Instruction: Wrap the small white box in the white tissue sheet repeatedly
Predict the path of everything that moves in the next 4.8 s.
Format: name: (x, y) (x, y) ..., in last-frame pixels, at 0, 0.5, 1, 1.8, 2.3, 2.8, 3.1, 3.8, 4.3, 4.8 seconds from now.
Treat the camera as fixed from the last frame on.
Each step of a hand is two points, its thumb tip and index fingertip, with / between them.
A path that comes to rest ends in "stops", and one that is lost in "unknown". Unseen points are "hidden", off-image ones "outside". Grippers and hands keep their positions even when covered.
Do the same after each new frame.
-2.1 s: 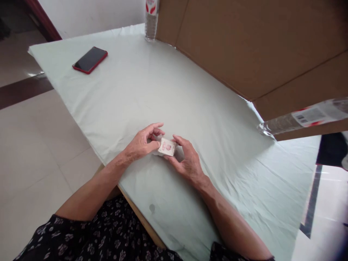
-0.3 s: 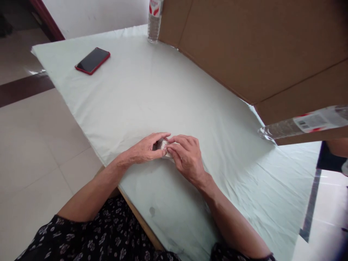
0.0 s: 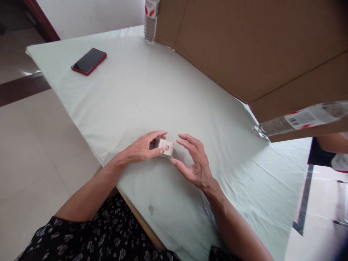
small white box with red logo: (166, 148) (165, 147) (165, 148) (165, 147) (164, 148) (164, 143) (167, 149) (162, 156) (167, 143) (167, 143)
white tissue sheet: (166, 148) (166, 148) (165, 149) (165, 147) (164, 147) (165, 139) (169, 139) (164, 148) (170, 136) (172, 131)
left hand: (164, 150)/(168, 133) (159, 152)/(167, 130) (160, 152)/(167, 131) (158, 153)/(164, 129) (158, 152)/(168, 131) (161, 150)/(164, 120) (165, 148)/(164, 123) (159, 139)/(167, 130) (162, 140)/(158, 125) (143, 129)/(144, 130)
right hand: (171, 158)/(174, 140) (163, 155)/(169, 132) (163, 155)/(162, 141) (173, 152)/(171, 142) (169, 146)/(166, 146) (177, 122)/(174, 124) (179, 105)/(178, 109) (162, 137)/(171, 141) (181, 130)/(180, 133) (186, 131)/(185, 130)

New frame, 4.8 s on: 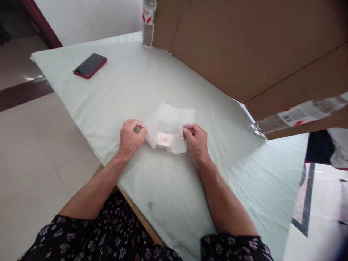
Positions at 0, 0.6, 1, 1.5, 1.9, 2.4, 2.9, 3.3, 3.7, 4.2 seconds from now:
small white box with red logo: (164, 141) (164, 141) (164, 141) (189, 141) (207, 154) (208, 155) (207, 150) (163, 142) stops
white tissue sheet: (170, 129) (173, 132) (167, 137) (161, 141) stops
left hand: (142, 128)/(143, 130) (167, 133)/(170, 123) (151, 143)/(150, 139) (154, 160)/(154, 135) (153, 157)/(155, 135) (144, 158)/(149, 138) (146, 153)/(149, 136) (149, 158)/(152, 137) (148, 158)/(152, 137) (147, 161)/(151, 140)
right hand: (184, 130)/(183, 129) (183, 128)/(177, 125) (170, 157)/(167, 158) (186, 146)/(190, 133) (198, 154)/(203, 142) (178, 160)/(177, 145) (204, 154)/(206, 144) (163, 149)/(161, 135) stops

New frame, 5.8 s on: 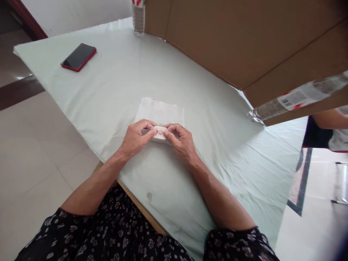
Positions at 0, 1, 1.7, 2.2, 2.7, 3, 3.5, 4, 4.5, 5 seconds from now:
left hand: (157, 130)/(154, 133) (156, 132)/(154, 134) (146, 136)/(148, 123) (140, 132)/(134, 122) (141, 133)/(132, 130) (137, 132)/(130, 139) (139, 131)/(131, 123) (144, 132)/(139, 127) (145, 131)/(137, 134) (152, 128)/(148, 130)
right hand: (165, 131)/(167, 134) (167, 131)/(167, 131) (157, 143)/(152, 139) stops

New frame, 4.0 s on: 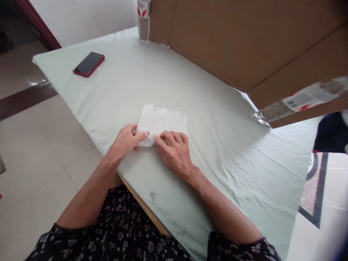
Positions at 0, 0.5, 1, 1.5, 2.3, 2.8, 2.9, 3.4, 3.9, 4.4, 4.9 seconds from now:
small white box with red logo: (159, 138) (158, 137) hidden hidden (167, 140) (166, 140) (167, 140) (167, 141) hidden hidden hidden
white tissue sheet: (162, 127) (164, 125) (167, 125) (169, 125) (170, 129) (169, 127) (170, 127) (170, 128) (164, 126) stops
left hand: (148, 133)/(143, 129) (148, 132)/(141, 135) (155, 129)/(151, 131) (156, 136)/(162, 135) (161, 138)/(163, 139) (160, 139)/(164, 139) (160, 139)/(164, 140) (160, 139)/(164, 141) (160, 141)/(167, 128) (163, 140)/(166, 131) (163, 141)/(167, 130)
right hand: (161, 144)/(155, 137) (161, 142)/(154, 137) (160, 143)/(154, 138) (165, 145)/(159, 146) (178, 136)/(188, 125) (174, 139)/(182, 121) (174, 139)/(183, 121) (170, 133)/(182, 117) (168, 141)/(171, 121) (173, 141)/(168, 121) (173, 131)/(170, 117)

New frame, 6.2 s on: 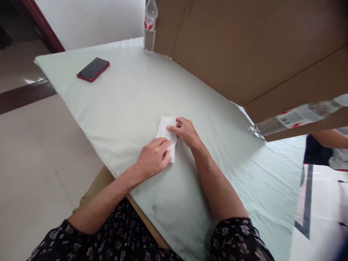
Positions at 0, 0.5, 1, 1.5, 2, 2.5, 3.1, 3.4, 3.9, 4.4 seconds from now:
white tissue sheet: (167, 137) (172, 139) (167, 153) (164, 158) (164, 157) (168, 150) stops
left hand: (165, 150)/(173, 144) (164, 151)/(168, 142) (164, 151)/(163, 141) (158, 157)/(168, 143) (155, 155)/(169, 143) (166, 147)/(162, 149) (167, 151)/(165, 132) (167, 153)/(166, 132) (168, 153)/(166, 133) (166, 148)/(164, 130)

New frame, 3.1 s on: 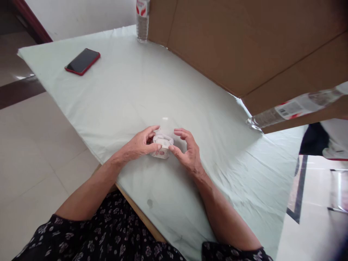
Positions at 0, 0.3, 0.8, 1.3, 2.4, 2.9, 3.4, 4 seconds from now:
white tissue sheet: (163, 144) (162, 143) (162, 144) (161, 144) (158, 147) stops
left hand: (162, 145)/(160, 127) (161, 148)/(161, 126) (163, 148)/(161, 127) (161, 143)/(159, 125) (158, 146)/(160, 127) (157, 140)/(158, 125) (157, 137)/(158, 126) (157, 137)/(158, 128)
right hand: (168, 146)/(172, 132) (163, 148)/(163, 138) (166, 146)/(169, 127) (160, 149)/(169, 128) (162, 131)/(165, 123) (161, 138)/(158, 132) (159, 146)/(152, 144) (153, 157)/(159, 129)

